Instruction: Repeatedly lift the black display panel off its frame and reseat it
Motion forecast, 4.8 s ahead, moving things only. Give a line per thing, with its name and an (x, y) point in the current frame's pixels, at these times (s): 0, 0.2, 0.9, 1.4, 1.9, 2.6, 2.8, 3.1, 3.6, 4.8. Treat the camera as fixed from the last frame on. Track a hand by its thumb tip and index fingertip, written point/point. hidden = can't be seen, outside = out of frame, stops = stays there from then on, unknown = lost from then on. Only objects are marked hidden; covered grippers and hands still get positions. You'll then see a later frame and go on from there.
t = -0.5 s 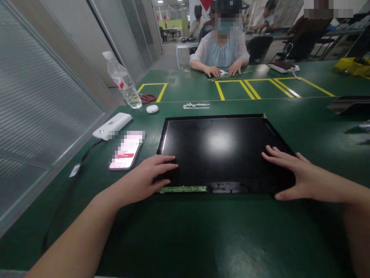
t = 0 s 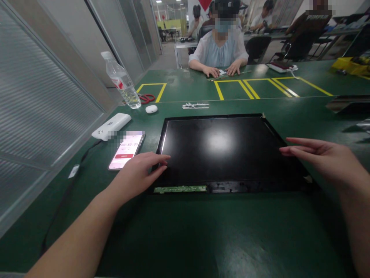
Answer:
left hand: (166, 168)/(171, 161) (168, 169)/(172, 162) (161, 161)/(159, 156) (158, 153)/(162, 143) (164, 158)/(161, 142) (165, 158)/(160, 142) (164, 159)/(160, 143) (164, 160)/(160, 143) (160, 157)/(159, 144) (167, 161)/(164, 149)
right hand: (287, 147)/(284, 142) (286, 147)/(294, 149) (287, 150)/(283, 146) (286, 150)/(284, 147) (285, 150)/(281, 151) (285, 151)/(283, 151) (285, 151)/(283, 151) (284, 152)/(282, 152) (287, 151)/(284, 145) (284, 152)/(281, 150)

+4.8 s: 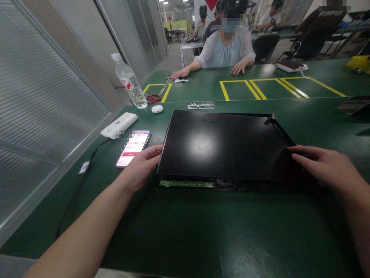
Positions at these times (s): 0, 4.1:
black display panel: (225, 145) (348, 132)
left hand: (172, 160)/(170, 148) (185, 191)/(189, 161)
right hand: (292, 154)/(289, 152) (360, 152)/outside

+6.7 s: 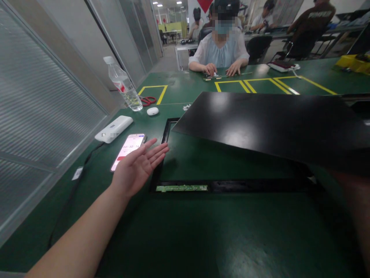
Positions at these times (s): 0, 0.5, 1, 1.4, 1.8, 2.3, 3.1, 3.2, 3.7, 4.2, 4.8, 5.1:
black display panel: hidden (241, 140) (205, 136) (213, 140) (217, 143) (220, 144) stops
left hand: (149, 145)/(158, 139) (152, 154)/(160, 139) (136, 145)/(138, 129) (150, 148)/(153, 134) (159, 152)/(162, 140) (162, 153)/(166, 141) (165, 155)/(169, 143) (167, 155)/(170, 144) (169, 159)/(172, 147) stops

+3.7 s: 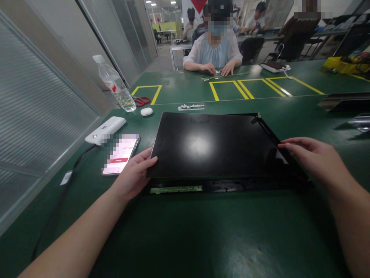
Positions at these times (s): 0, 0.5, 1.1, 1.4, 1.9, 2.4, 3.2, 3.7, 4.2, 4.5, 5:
left hand: (163, 160)/(166, 148) (162, 161)/(165, 149) (161, 160)/(165, 149) (162, 160)/(165, 148) (161, 159)/(159, 142) (160, 158)/(159, 147) (160, 161)/(162, 151) (161, 161)/(162, 152) (164, 166)/(164, 151) (168, 184)/(170, 163) (168, 185)/(170, 162)
right hand: (284, 145)/(283, 146) (281, 149)/(279, 148) (281, 149)/(280, 148) (281, 149)/(279, 148) (280, 148)/(281, 145) (282, 147)/(283, 143) (287, 148)/(285, 145) (284, 148)/(285, 145) (281, 148)/(284, 145) (276, 157)/(277, 148) (273, 174)/(269, 145)

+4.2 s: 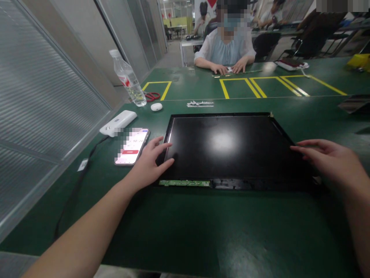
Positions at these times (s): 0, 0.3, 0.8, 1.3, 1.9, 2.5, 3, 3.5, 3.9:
left hand: (172, 160)/(172, 145) (177, 177)/(178, 158) (176, 178)/(178, 156) (174, 176)/(179, 161) (173, 174)/(180, 164) (173, 165)/(175, 153) (168, 159)/(167, 150) (166, 159)/(167, 150) (165, 160)/(168, 152)
right hand: (294, 149)/(297, 147) (287, 158)/(289, 149) (283, 176)/(280, 146) (282, 178)/(278, 147) (281, 177)/(277, 148) (290, 157)/(288, 146) (292, 155)/(287, 150) (301, 160)/(289, 149) (300, 160)/(289, 149)

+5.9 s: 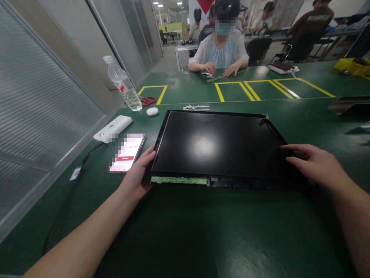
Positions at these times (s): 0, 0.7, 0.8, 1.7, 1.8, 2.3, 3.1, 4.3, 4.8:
black display panel: (220, 144) (219, 144) (219, 145) (220, 147) (220, 147) (220, 147) (220, 140) (243, 138) hidden
left hand: (157, 154)/(158, 144) (164, 162)/(161, 143) (163, 161)/(158, 143) (161, 164)/(166, 155) (160, 165)/(166, 155) (155, 167)/(166, 153) (159, 164)/(164, 143) (149, 159)/(160, 141) (157, 151)/(158, 141)
right hand: (286, 157)/(282, 149) (287, 158)/(281, 150) (287, 157)/(281, 150) (284, 157)/(281, 150) (285, 157)/(281, 150) (285, 157)/(281, 150) (285, 151)/(285, 143) (336, 154)/(325, 142) unknown

